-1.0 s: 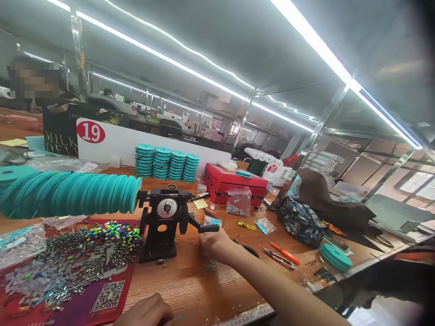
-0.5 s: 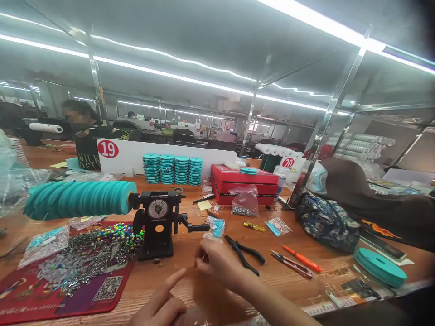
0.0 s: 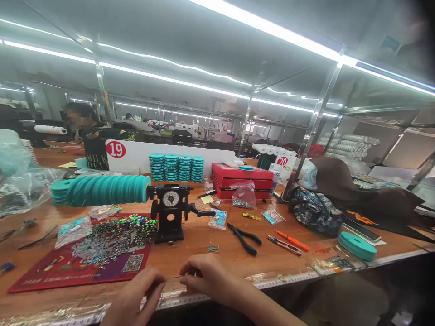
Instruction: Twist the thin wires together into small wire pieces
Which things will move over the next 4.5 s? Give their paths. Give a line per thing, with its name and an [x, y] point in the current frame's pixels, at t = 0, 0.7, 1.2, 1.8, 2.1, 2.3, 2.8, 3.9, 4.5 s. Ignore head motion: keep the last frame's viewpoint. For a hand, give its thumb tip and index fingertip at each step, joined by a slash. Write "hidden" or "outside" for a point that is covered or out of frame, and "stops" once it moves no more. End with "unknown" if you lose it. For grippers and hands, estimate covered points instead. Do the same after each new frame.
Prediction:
thin wire piece: [173, 278] [158, 293] [166, 293] [171, 295] [170, 297] [170, 296] [172, 296] [177, 295] [178, 296]
right hand: [186, 282]/[182, 277] [164, 296]/[157, 302] [171, 296]/[165, 303] unknown

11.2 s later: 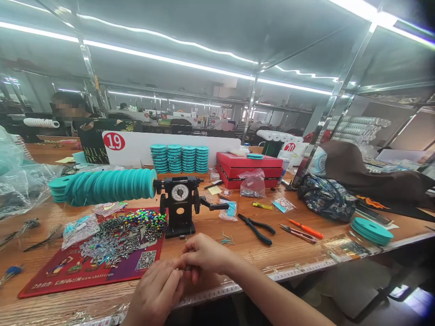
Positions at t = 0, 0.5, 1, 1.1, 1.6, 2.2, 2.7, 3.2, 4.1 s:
thin wire piece: [182, 267] [171, 283] [171, 282] [172, 282] [171, 281] [174, 274] [175, 277] [171, 283] [172, 283]
left hand: [177, 276]/[183, 281] [171, 281]/[164, 293] [171, 281]/[164, 291] [171, 280]/[166, 290] [171, 283]/[168, 293] [170, 283]/[171, 291] [170, 285]/[170, 292] [172, 286]/[168, 293] [172, 284]/[166, 295]
right hand: [182, 262]/[184, 271] [178, 306]/[174, 296] [172, 295]/[175, 291] [173, 295]/[174, 293] [176, 296]/[176, 300] [179, 266]/[178, 272] [184, 271]/[181, 272] [179, 292]/[174, 291] [176, 298]/[173, 307]

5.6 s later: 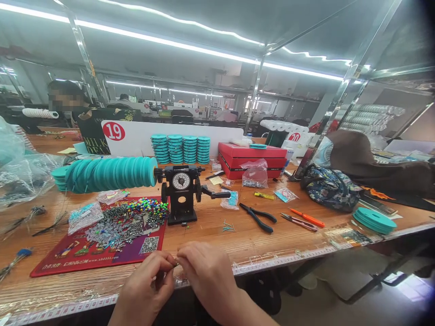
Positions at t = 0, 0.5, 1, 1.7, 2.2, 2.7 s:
right hand: [183, 258]/[180, 262] [182, 248]/[183, 248] [182, 276]/[176, 278] [184, 255]/[185, 258] [169, 270]/[173, 273] [176, 266]/[176, 273]

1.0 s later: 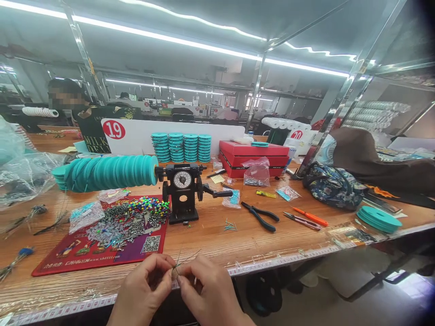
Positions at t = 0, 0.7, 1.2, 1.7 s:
right hand: [184, 276]/[177, 277] [186, 255]/[186, 258] [170, 269]/[174, 273] [178, 265]/[178, 272]

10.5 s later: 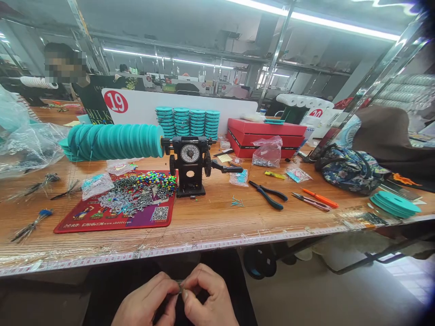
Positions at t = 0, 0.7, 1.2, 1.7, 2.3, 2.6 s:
thin wire piece: [180, 285] [183, 248] [186, 244] stops
right hand: [191, 294]/[183, 301] [204, 275]/[196, 261] [206, 272]/[197, 246] [205, 272]/[200, 245] stops

